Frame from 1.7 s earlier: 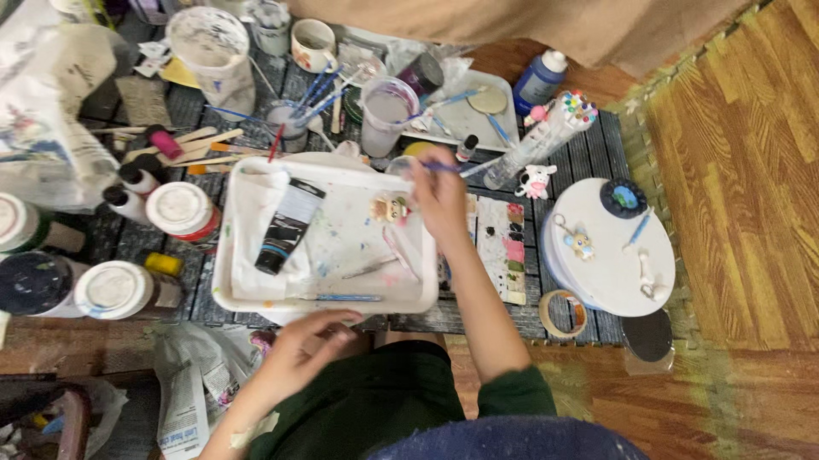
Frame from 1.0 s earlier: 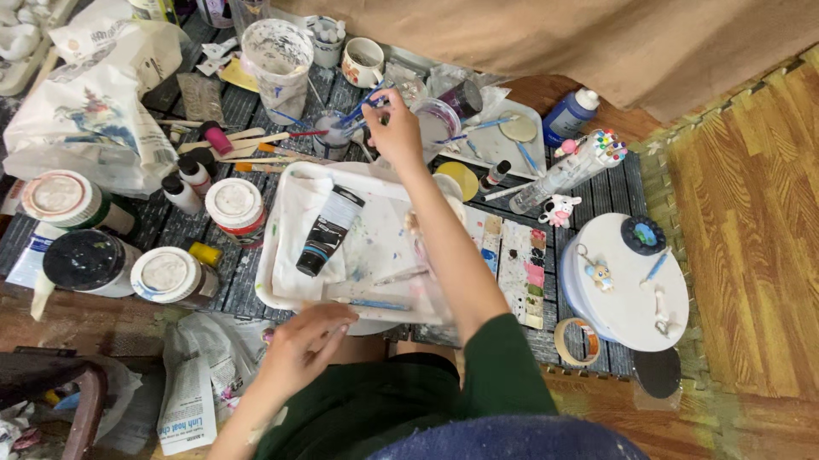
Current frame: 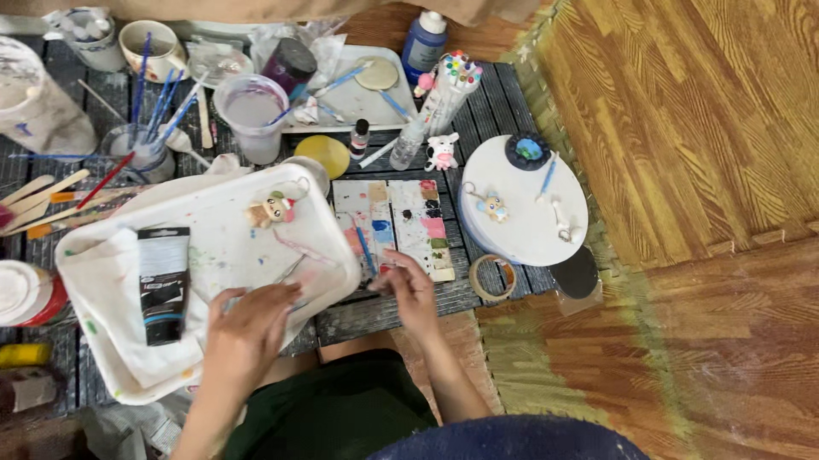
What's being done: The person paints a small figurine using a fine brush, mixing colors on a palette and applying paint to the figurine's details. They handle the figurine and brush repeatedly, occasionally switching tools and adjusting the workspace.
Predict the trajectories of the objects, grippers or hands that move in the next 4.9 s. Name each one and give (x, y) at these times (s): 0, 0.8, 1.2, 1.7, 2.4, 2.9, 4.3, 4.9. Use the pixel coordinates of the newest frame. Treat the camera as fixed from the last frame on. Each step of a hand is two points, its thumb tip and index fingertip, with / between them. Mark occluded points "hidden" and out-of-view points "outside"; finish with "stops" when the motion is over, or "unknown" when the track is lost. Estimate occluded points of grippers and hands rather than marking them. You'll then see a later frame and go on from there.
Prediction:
white paint-stained tray: (211, 275) (214, 264) (226, 281) (316, 268) (272, 276) (258, 285) (258, 285) (250, 289)
pink sculpting tool: (302, 248) (302, 248) (302, 248) (302, 248) (302, 248) (309, 263) (354, 285) (403, 272)
grey metal sculpting tool: (289, 270) (289, 270) (289, 270) (289, 270) (289, 270) (305, 304) hidden hidden
left hand: (290, 314)/(296, 296) (160, 337)/(119, 308) (142, 356)/(108, 333) (205, 336)/(184, 305) (189, 359)/(162, 332) (229, 359)/(234, 352) (68, 379)/(70, 367) (115, 363)/(93, 346)
right hand: (390, 272)/(383, 254) (361, 249)/(366, 239) (351, 279)/(351, 270) (433, 281)/(429, 271) (371, 281)/(377, 272) (312, 305)/(302, 287) (357, 292)/(359, 263) (383, 278)/(391, 262)

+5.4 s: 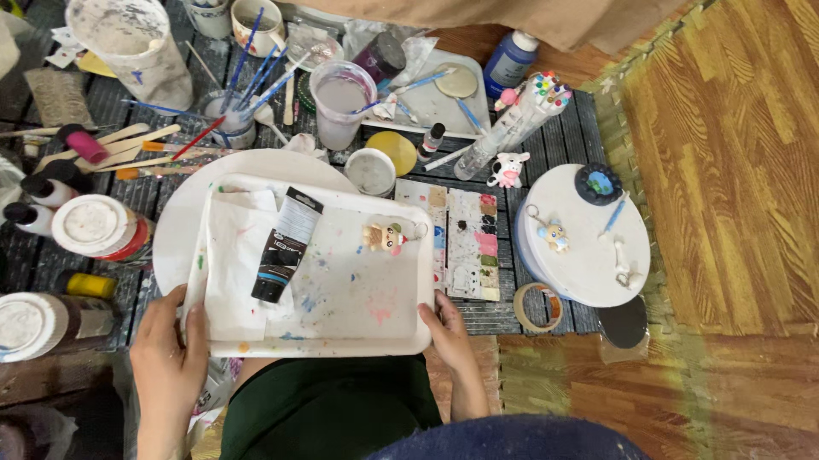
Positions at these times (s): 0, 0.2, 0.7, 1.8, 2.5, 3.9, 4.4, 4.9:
white paint-stained tray: (311, 268) (344, 262) (428, 264) (386, 260) (269, 255) (313, 248) stops
small white oval clay keychain: (633, 277) (633, 277) (633, 277) (633, 277) (630, 279) (349, 285) (337, 284) (338, 282)
left hand: (197, 308)/(185, 287) (230, 287)/(224, 264) (354, 261)/(351, 236) (309, 276)/(308, 254) (167, 289)/(145, 275) (335, 301)/(338, 277) (332, 306)/(329, 280) (331, 301)/(329, 276)
right hand: (421, 307)/(417, 294) (437, 320)/(437, 299) (515, 335)/(516, 316) (511, 326)/(505, 321) (612, 273)/(637, 275) (363, 292)/(363, 275) (362, 285)/(364, 280) (364, 283)/(364, 276)

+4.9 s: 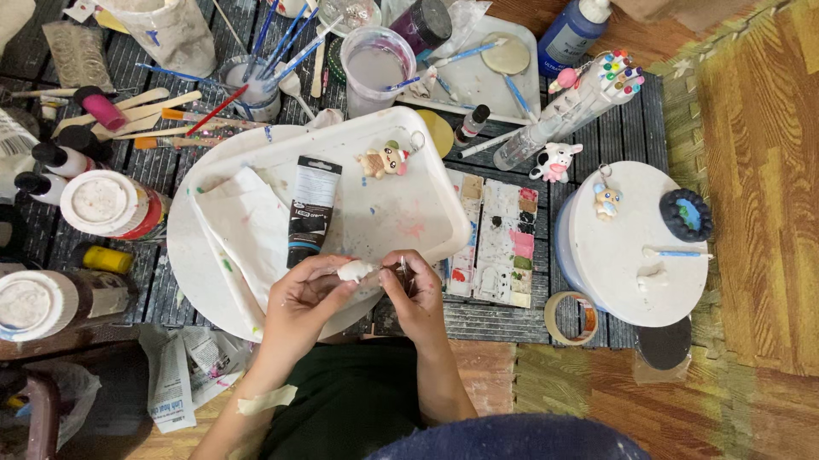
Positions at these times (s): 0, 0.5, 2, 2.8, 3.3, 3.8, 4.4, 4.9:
white bone-shaped keychain: (650, 273) (650, 273) (626, 284) (407, 275) (385, 287) (387, 285) (395, 287) (395, 294)
small white oval clay keychain: (357, 270) (358, 271) (575, 300) (371, 275) (343, 285) (343, 289) (349, 298) (351, 300)
left hand: (348, 287)/(348, 261) (332, 274)/(349, 257) (553, 282)/(569, 294) (387, 280)/(390, 267) (364, 286)/(371, 268) (369, 290)/(369, 269) (378, 300)/(372, 272) (377, 302)/(381, 272)
right hand: (383, 271)/(384, 263) (380, 277)/(383, 275) (627, 293)/(641, 281) (415, 291)/(416, 284) (400, 303)/(406, 284) (399, 302)/(400, 283) (408, 298)/(414, 297) (410, 311)/(412, 299)

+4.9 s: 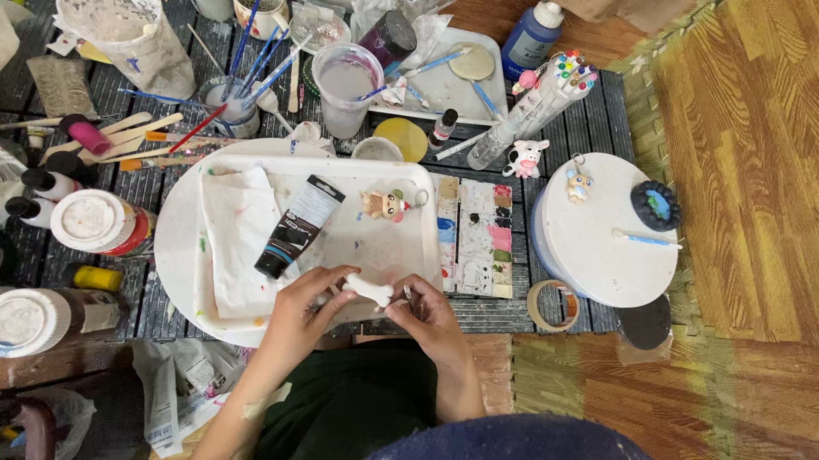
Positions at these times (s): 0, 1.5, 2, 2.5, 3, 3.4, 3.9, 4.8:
white bone-shaped keychain: (369, 289) (388, 288) (486, 266) (582, 252) (602, 272) stops
small white oval clay keychain: (325, 296) (324, 301) (325, 282) (394, 275) (438, 286) (461, 290) (593, 232) (604, 234)
left hand: (353, 299)/(355, 270) (358, 300)/(354, 270) (350, 289)/(352, 260) (403, 290)/(414, 261) (447, 298)/(457, 278) (473, 299)/(483, 276) (454, 296)/(460, 273) (351, 324)/(339, 298)
right hand: (388, 308)/(390, 296) (400, 288)/(397, 289) (507, 265)/(493, 272) (594, 251)/(598, 266) (444, 296)/(450, 271) (465, 300)/(470, 290) (585, 225)/(598, 233) (366, 281)/(357, 276)

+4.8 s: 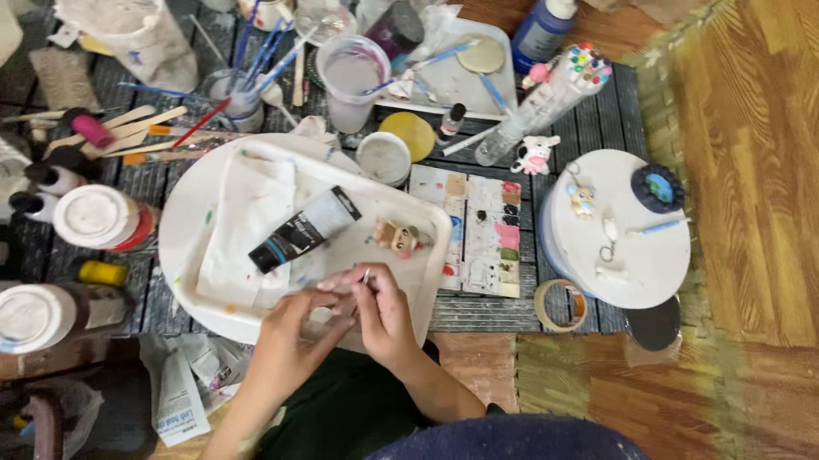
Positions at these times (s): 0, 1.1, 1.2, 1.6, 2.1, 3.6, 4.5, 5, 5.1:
white paint-stained tray: (320, 243) (320, 243) (320, 243) (320, 243) (298, 250) (298, 250) (286, 262) (278, 253) (278, 251)
red paintbrush: (202, 121) (202, 121) (202, 121) (202, 121) (202, 121) (202, 121) (202, 121) (182, 62) (194, 48)
left hand: (346, 326)/(333, 299) (142, 317)/(131, 316) (143, 313)/(132, 311) (159, 307)/(143, 299) (167, 301)/(147, 289) (294, 337)/(290, 324) (187, 356)/(192, 338) (224, 367)/(216, 358) (227, 365)/(219, 357)
right hand: (359, 282)/(350, 277) (402, 273)/(433, 233) (408, 274)/(441, 236) (414, 270)/(431, 246) (396, 266)/(413, 226) (366, 291)/(366, 274) (248, 218)/(236, 189) (134, 53)/(152, 55) (153, 32)/(166, 29)

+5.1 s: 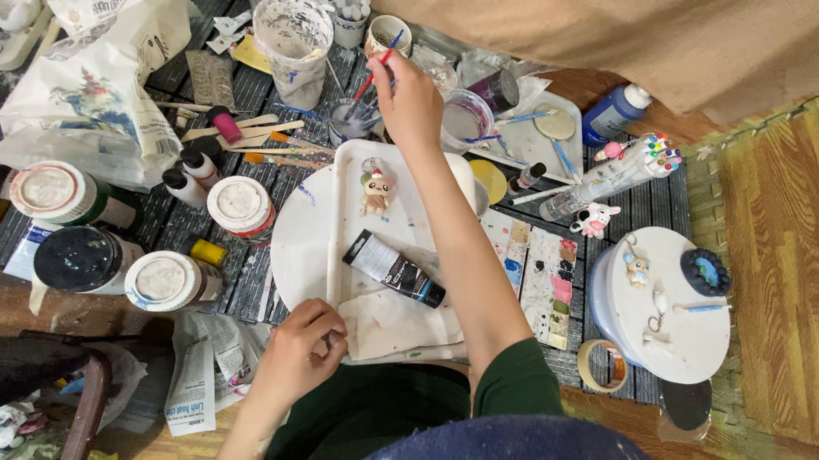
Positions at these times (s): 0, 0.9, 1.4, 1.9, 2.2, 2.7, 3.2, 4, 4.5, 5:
white paint-stained tray: (403, 253) (409, 251) (405, 253) (403, 254) (404, 255) (405, 254) (409, 254) (378, 239) (361, 238) (361, 254)
blue fine paintbrush: (390, 49) (390, 49) (390, 49) (374, 54) (380, 59) (386, 61) (466, 106) (624, 360) (630, 374) (631, 324)
left hand: (341, 340)/(340, 331) (342, 336)/(344, 330) (338, 335)/(338, 330) (339, 336)/(338, 332) (340, 335)/(340, 331) (341, 335)/(340, 331) (340, 331)/(342, 325) (358, 285)/(362, 274) (336, 292)/(340, 283) (333, 301)/(343, 288)
right hand: (371, 63)/(377, 63) (360, 87)/(372, 77) (309, 121)/(317, 105) (377, 40)/(379, 46) (388, 42)/(395, 43) (382, 54)/(393, 53) (485, 92)/(474, 96) (615, 353)/(615, 352) (607, 359)/(607, 359) (603, 311)/(603, 310)

